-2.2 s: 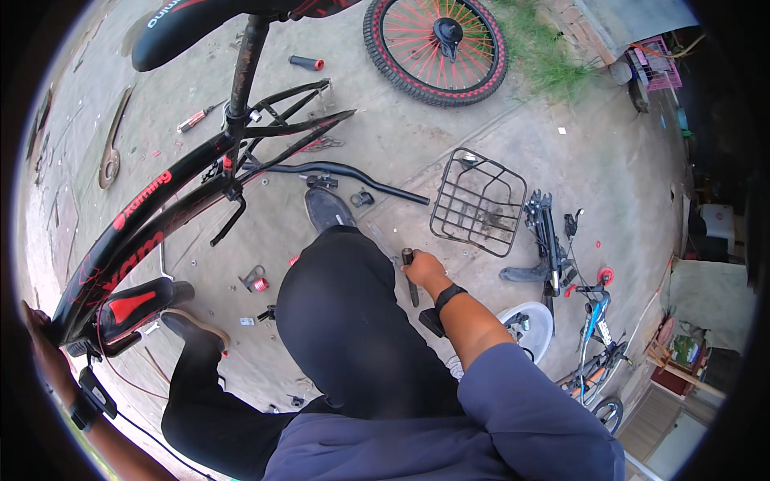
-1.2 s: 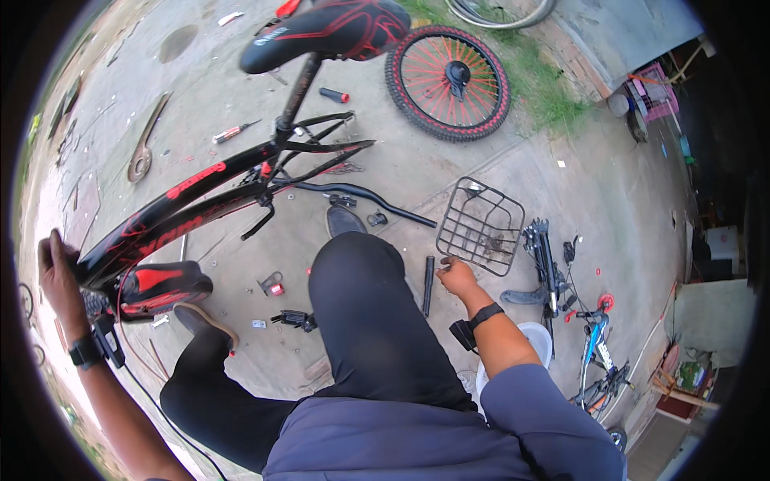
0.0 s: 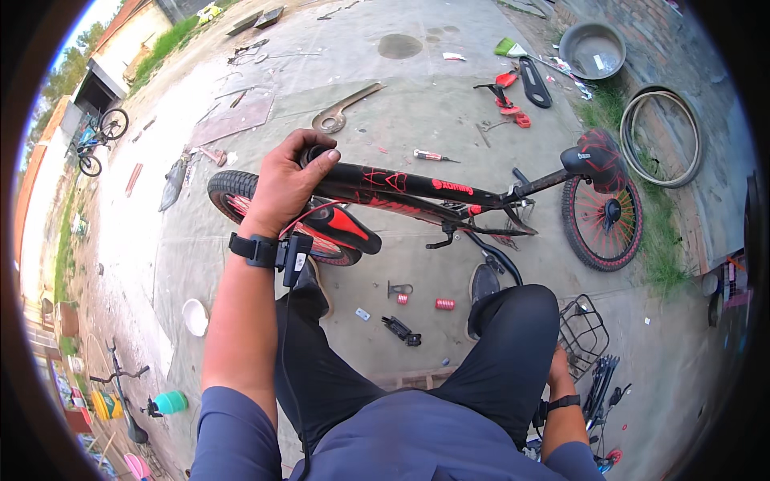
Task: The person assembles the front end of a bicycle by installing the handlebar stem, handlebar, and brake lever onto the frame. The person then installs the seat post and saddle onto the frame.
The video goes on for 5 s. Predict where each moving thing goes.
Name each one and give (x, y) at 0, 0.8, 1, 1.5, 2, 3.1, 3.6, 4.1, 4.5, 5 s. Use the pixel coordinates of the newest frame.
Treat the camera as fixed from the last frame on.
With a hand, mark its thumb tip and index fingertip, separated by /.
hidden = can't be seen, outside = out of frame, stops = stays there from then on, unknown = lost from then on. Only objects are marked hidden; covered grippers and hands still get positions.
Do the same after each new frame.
black and red bicycle frame with front wheel: (415, 196) (410, 193) (410, 194) (423, 193) (343, 200) (396, 174) (420, 166) (420, 171) (377, 190) (357, 201)
headset lock nut: (315, 155) (321, 155) (321, 151) (314, 143) (213, 180) (301, 417) (314, 419) (317, 419) (310, 414) (301, 409)
left hand: (336, 156)/(331, 146) (336, 167)/(330, 144) (336, 164)/(329, 142) (324, 148)/(324, 132) (212, 185)/(224, 166) (287, 404)/(295, 407) (307, 411)/(311, 412) (309, 409)/(313, 410) (302, 407)/(307, 407) (291, 394)/(294, 396)
right hand: (538, 343)/(543, 339) (548, 319)/(552, 310) (558, 273)/(561, 256) (342, 184)/(343, 140) (330, 172)/(334, 139) (413, 109)/(405, 94) (444, 85)/(430, 79) (444, 87)/(429, 80) (379, 132)/(376, 109) (340, 158)/(343, 129)

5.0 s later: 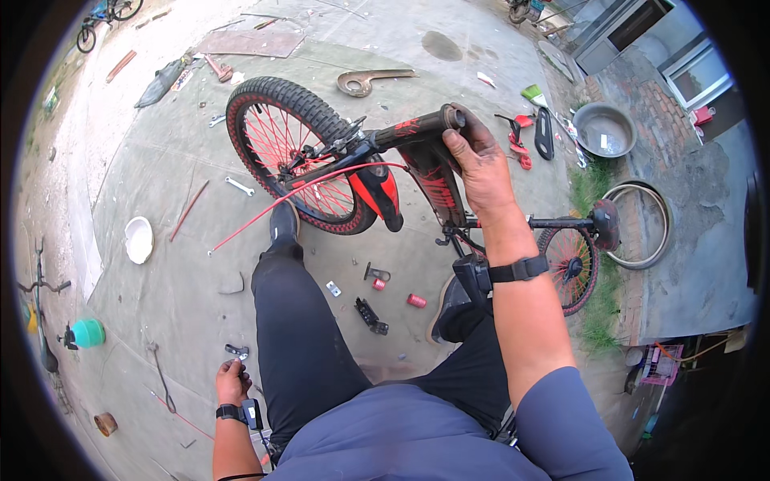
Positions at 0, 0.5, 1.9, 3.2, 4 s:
black and red bicycle frame with front wheel: (436, 180) (441, 173) (437, 179) (435, 139) (437, 133)
left hand: (235, 358)/(237, 361) (236, 353)/(236, 355) (236, 373)/(235, 373) (287, 199)/(285, 165) (301, 184)/(296, 180)
right hand: (446, 133)/(449, 107) (442, 132)/(443, 106) (465, 102)/(454, 82) (435, 82)/(450, 69) (436, 79)/(450, 67)

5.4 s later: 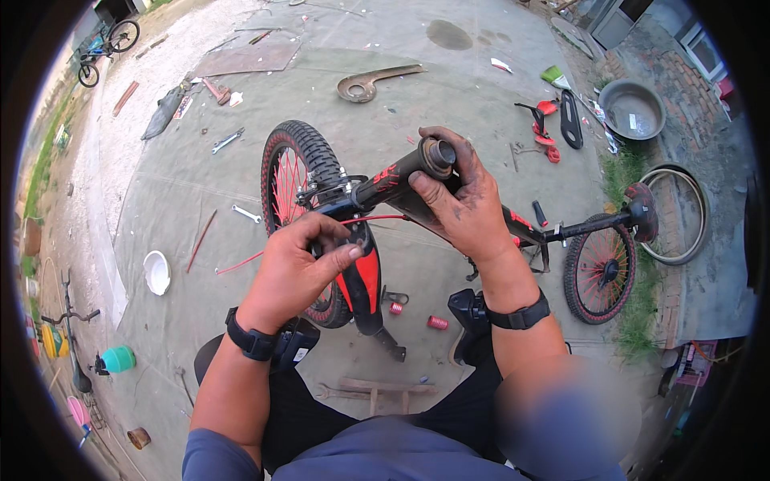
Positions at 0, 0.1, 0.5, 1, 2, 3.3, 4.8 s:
black and red bicycle frame with front wheel: (415, 204) (415, 204) (428, 214) (442, 218) (451, 224) (454, 222) (449, 219)
left hand: (355, 255)/(342, 239) (365, 237)/(349, 214) (404, 208)/(387, 163) (404, 207)/(387, 166) (401, 209)/(388, 168) (405, 196)/(387, 159) (350, 214)/(325, 176)
right hand: (408, 178)/(427, 135) (411, 179)/(429, 137) (418, 181)/(435, 140) (445, 176)/(446, 143) (459, 176)/(452, 139) (474, 161)/(462, 120) (394, 308)/(388, 299)

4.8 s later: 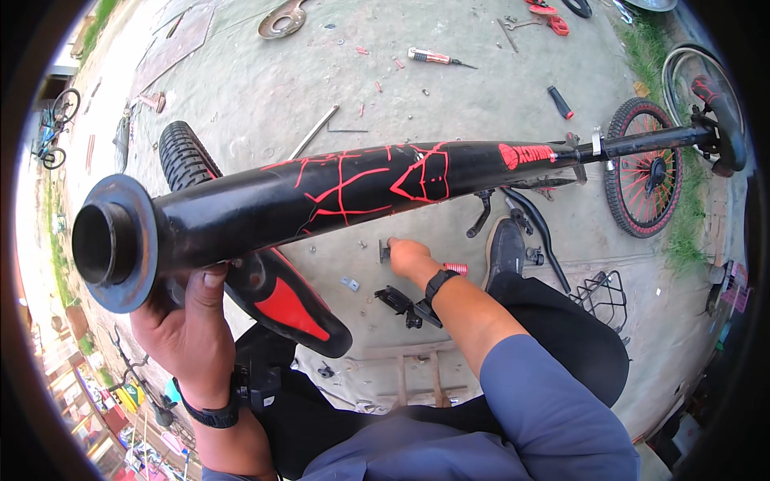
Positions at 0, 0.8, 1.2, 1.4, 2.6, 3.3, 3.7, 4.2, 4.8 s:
black and red bicycle frame with front wheel: (391, 180) (387, 186) (388, 195) (368, 196) (347, 188) (327, 199) (310, 198) (358, 185) (333, 215)
metal basket bracket: (385, 251) (377, 270) (367, 477) outside hidden hidden hidden (88, 406) (77, 326)
left hand: (207, 263)/(160, 226) (241, 241)/(195, 193) (246, 221)/(202, 172) (249, 228)/(203, 176) (247, 227)/(215, 176) (237, 217)/(216, 166) (246, 216)/(218, 164) (255, 218)/(221, 168) (265, 237)/(229, 180)
right hand: (401, 260)/(394, 249) (392, 271)/(392, 260) (436, 372)/(411, 307) (485, 377)/(445, 285) (576, 279)/(472, 90) outside (312, 479)/outside (225, 323)/(144, 355) (199, 261)/(125, 273)

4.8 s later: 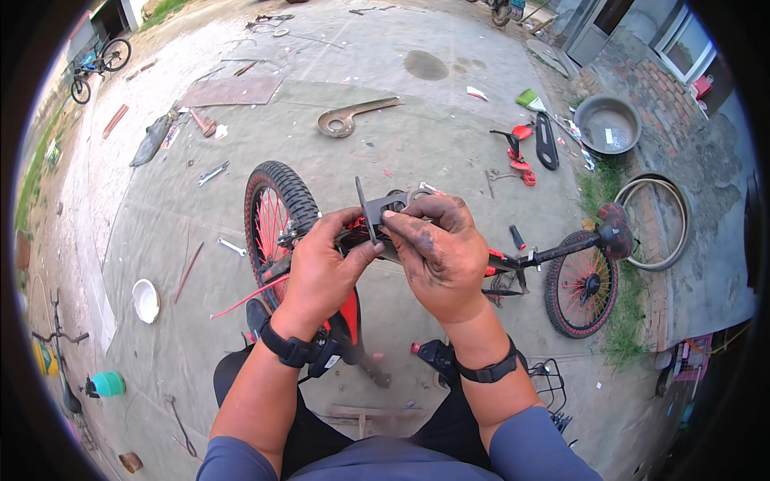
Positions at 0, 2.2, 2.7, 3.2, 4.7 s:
black and red bicycle frame with front wheel: (415, 247) (426, 246) (400, 245) (389, 237) (395, 239)
metal basket bracket: (379, 210) (378, 177) (382, 180) (386, 174) (391, 170)
left hand: (378, 248)/(361, 216) (379, 248)/(359, 216) (367, 195)/(351, 171) (382, 164)/(389, 143) (380, 163)/(387, 138)
right hand: (392, 231)/(390, 213) (398, 214)/(405, 187) (406, 218)/(409, 191) (406, 223)/(413, 192) (409, 228)/(408, 193)

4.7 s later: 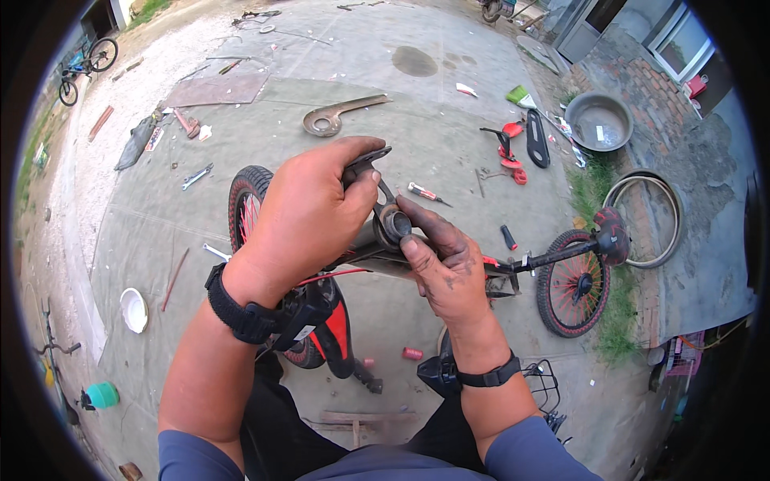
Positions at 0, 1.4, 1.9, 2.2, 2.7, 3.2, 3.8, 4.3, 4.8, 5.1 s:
black and red bicycle frame with front wheel: (385, 255) (391, 260) (394, 264) (392, 265) (391, 266) (397, 263) (403, 260) (411, 258) stops
left hand: (368, 174)/(375, 146) (362, 243)/(345, 206) (366, 262)/(356, 220) (366, 262)/(355, 219) (367, 261)/(355, 219) (361, 261)/(353, 219) (355, 260)/(346, 221) (348, 261)/(337, 222) (351, 260)/(342, 221) (356, 260)/(346, 221)
right hand: (400, 244)/(399, 205) (390, 242)/(390, 201) (398, 244)/(394, 200) (400, 243)/(395, 199) (401, 244)/(394, 202) (412, 241)/(400, 199) (434, 224)/(414, 196) (455, 222)/(450, 193) (459, 209)/(452, 181) (449, 216)/(455, 174)

